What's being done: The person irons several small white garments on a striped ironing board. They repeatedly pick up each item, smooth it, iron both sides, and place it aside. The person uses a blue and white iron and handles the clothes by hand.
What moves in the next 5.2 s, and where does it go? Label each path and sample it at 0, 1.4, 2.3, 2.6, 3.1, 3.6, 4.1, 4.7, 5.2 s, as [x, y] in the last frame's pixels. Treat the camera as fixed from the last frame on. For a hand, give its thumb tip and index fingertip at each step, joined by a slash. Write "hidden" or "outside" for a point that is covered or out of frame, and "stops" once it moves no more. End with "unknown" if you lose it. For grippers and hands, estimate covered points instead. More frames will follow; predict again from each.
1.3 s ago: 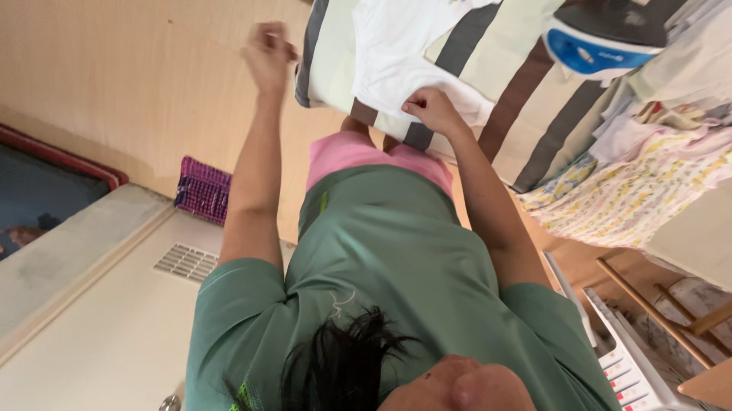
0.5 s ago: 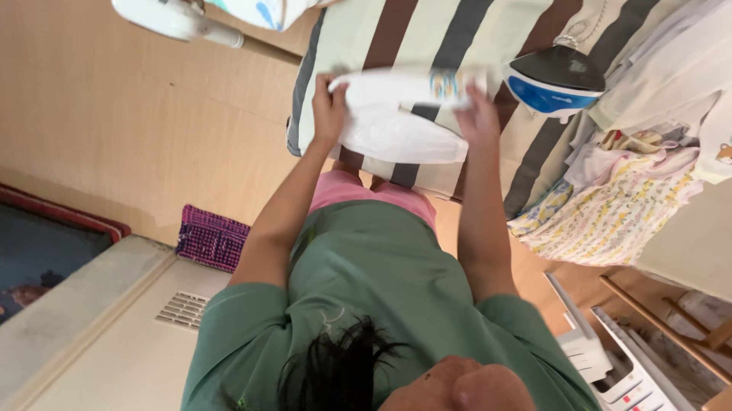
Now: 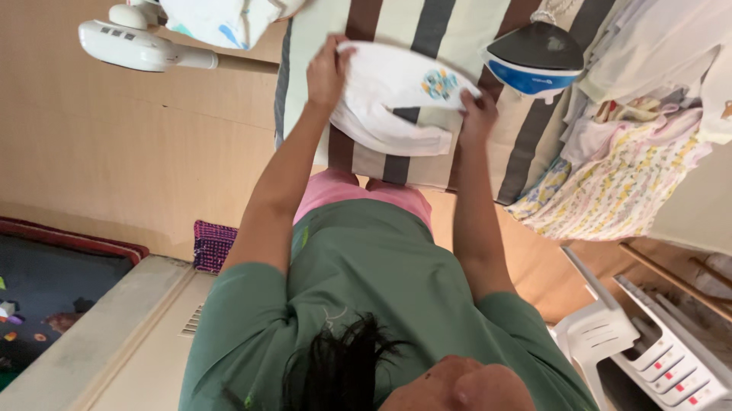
white baby pants with colorful print: [377, 94] [370, 77] [347, 100] [348, 100] [351, 107] [344, 114] [344, 111] [357, 101] [364, 99]
blue and white iron: [534, 63] [534, 63] [397, 68] [404, 69] [405, 72] [391, 82] [397, 81] [445, 48] [460, 99]
left hand: [350, 49]/[344, 43] [393, 108]/[396, 98] [328, 42]/[320, 44] [322, 42]/[317, 44] [331, 52]/[320, 54] [330, 52]/[322, 58] [330, 52]/[319, 57] [329, 48]/[321, 56] [332, 46]/[324, 47]
right hand: [467, 90]/[471, 86] [479, 95]/[490, 102] [375, 88]/[406, 71] [380, 80]/[409, 68] [386, 92]/[416, 76] [372, 107]/[401, 91] [378, 101]/[408, 86] [418, 58]/[452, 50] [444, 90]/[477, 102]

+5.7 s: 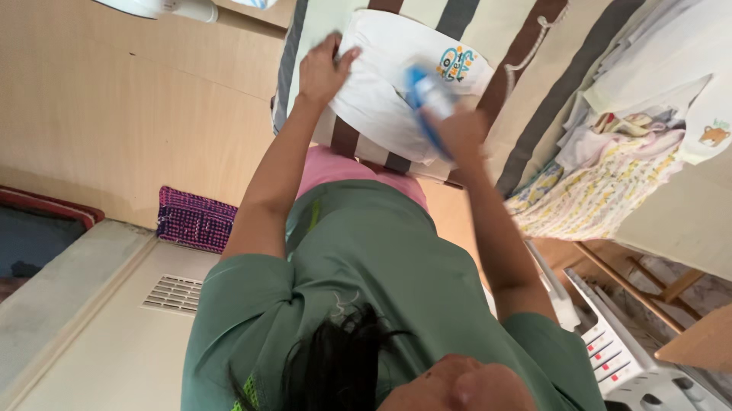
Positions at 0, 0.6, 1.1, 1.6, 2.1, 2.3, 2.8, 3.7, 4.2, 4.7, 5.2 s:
blue and white iron: [435, 108] [393, 125] [390, 130] [374, 120] [391, 113] [396, 116] [454, 130] [471, 135] [411, 46] [430, 39] [419, 92]
left hand: [355, 51]/[339, 49] [356, 56]/[342, 52] [359, 56]/[344, 56] [362, 56]/[346, 58] [358, 53]/[343, 55] [358, 53]/[342, 55] [354, 47]/[341, 48] [361, 45]/[343, 37] [360, 10]/[352, 19] [371, 16]/[357, 23] [380, 28]/[369, 16]
right hand: [422, 112]/[452, 118] [374, 129]/[402, 132] [372, 142]/[400, 141] [356, 132]/[385, 133] [374, 116]/[401, 122] [379, 119]/[405, 126] [436, 149]/[465, 142] [453, 156]/[478, 140] [389, 62]/[422, 55] [410, 49]/[440, 46] [395, 100]/[422, 99]

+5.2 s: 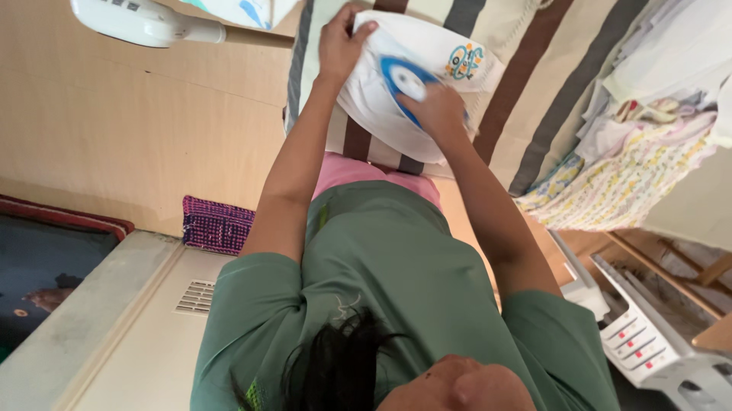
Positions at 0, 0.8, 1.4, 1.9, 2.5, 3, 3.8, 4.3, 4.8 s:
white baby pants with colorful print: [375, 78] [386, 79] [432, 122] [487, 33] [387, 71] [381, 66] [386, 75] [389, 67] [388, 65]
blue and white iron: [417, 91] [450, 90] [555, 131] [555, 131] [555, 131] [433, 111] [422, 123] [432, 115] [442, 68]
left hand: [374, 28]/[362, 18] [353, 28]/[345, 29] [491, 91]/[494, 71] [385, 21]/[390, 21] [355, 69]/[331, 61] [349, 60]/[339, 53] [351, 64]/[341, 62] [356, 55]/[343, 50] [345, 28]/[335, 23]
right hand: [395, 100]/[424, 96] [427, 97]/[456, 91] [493, 97]/[525, 56] [568, 85]/[574, 87] [515, 103]/[547, 101] [410, 109]/[440, 105] [394, 133]/[424, 123] [401, 122]/[432, 120] [420, 62]/[449, 68]

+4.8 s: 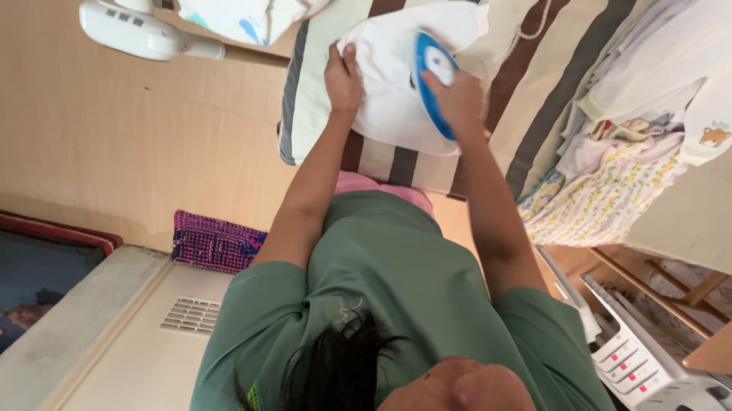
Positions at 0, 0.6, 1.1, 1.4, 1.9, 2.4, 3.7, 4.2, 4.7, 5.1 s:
blue and white iron: [440, 82] [450, 50] [423, 33] [420, 43] [409, 53] [440, 43] [467, 44] [467, 50] [460, 125] [483, 143]
left hand: [350, 45]/[341, 40] [351, 48]/[344, 49] [350, 51]/[346, 57] [351, 50]/[347, 58] [351, 53]/[348, 61] [363, 58]/[349, 52] [361, 55]/[352, 51] [368, 62]/[357, 57] [352, 64]/[348, 66] [351, 64]/[347, 63]
right hand: [420, 78]/[445, 85] [441, 34]/[464, 51] [401, 44]/[435, 38] [398, 66]/[430, 51] [396, 78]/[425, 55] [419, 64]/[447, 45] [470, 18]/[471, 49] [449, 40]/[464, 51] [436, 122]/[460, 130] [459, 145]/[484, 149]

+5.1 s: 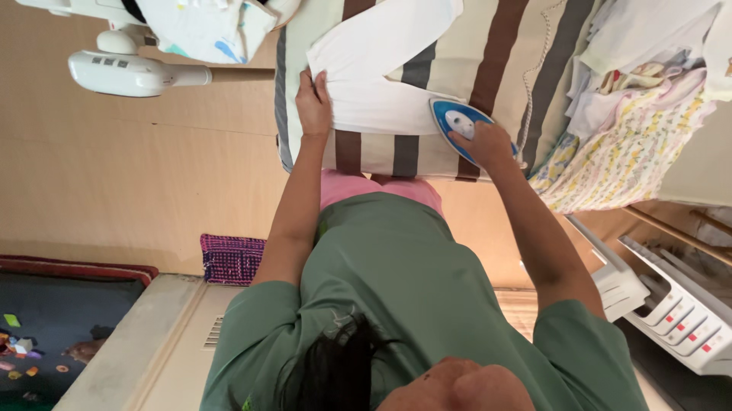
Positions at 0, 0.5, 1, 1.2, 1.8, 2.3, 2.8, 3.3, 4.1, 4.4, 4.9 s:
white baby pants with colorful print: [366, 78] [368, 71] [369, 71] [368, 76] [392, 83] [452, 138] [382, 78] [373, 79] [354, 94] [361, 79] [362, 85]
blue and white iron: [469, 128] [453, 115] [399, 107] [456, 105] [542, 96] [542, 96] [542, 96] [525, 85] [405, 70] [422, 86] [408, 50]
left hand: [320, 72]/[317, 72] [329, 80]/[322, 75] [330, 81]/[322, 79] [329, 81]/[317, 84] [361, 111]/[377, 106] [453, 133]/[465, 121] [360, 37]/[347, 33] [353, 23]/[343, 29] [356, 30]/[346, 31] [355, 28]/[344, 30] [350, 27]/[343, 31]
right hand: [445, 133]/[473, 133] [437, 135]/[467, 128] [380, 124]/[406, 115] [429, 119]/[456, 110] [440, 134]/[462, 97] [557, 138]/[554, 131] [489, 85]/[501, 70] [501, 82]/[532, 81] [388, 92]/[417, 79] [396, 99]/[426, 88] [391, 63]/[423, 57]

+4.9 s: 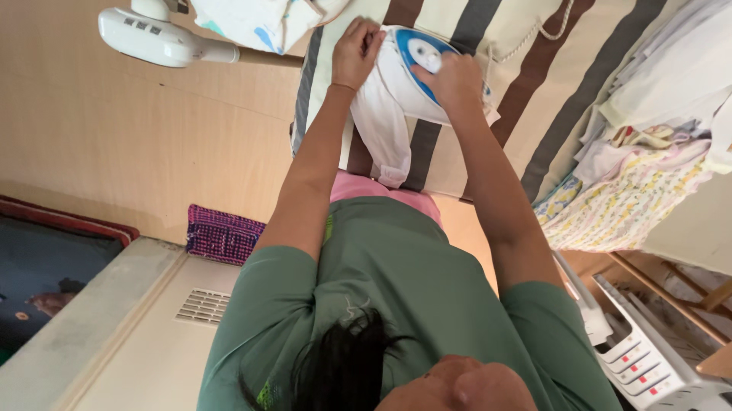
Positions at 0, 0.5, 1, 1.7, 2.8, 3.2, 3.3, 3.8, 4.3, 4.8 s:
white baby pants with colorful print: [384, 91] [393, 93] [385, 112] [396, 90] [417, 90] [384, 100] [386, 99] [380, 93] [382, 99] [386, 100]
blue and white iron: [435, 65] [470, 95] [424, 92] [506, 103] [562, 118] [562, 118] [556, 107] [403, 131] [441, 132] [473, 149]
left hand: [382, 33]/[374, 35] [382, 70]/[367, 61] [376, 68]/[365, 64] [375, 57]/[365, 55] [384, 79]/[378, 68] [356, 110]/[346, 114] [358, 110]/[348, 113] [351, 107]/[343, 110] stops
right hand: [416, 74]/[447, 73] [448, 112]/[482, 99] [406, 111]/[436, 95] [486, 102]/[518, 96] [505, 130]/[500, 128] [533, 112]/[569, 106] [533, 107]/[569, 104] [383, 136]/[408, 132] [419, 131]/[447, 136] [451, 141]/[476, 149]

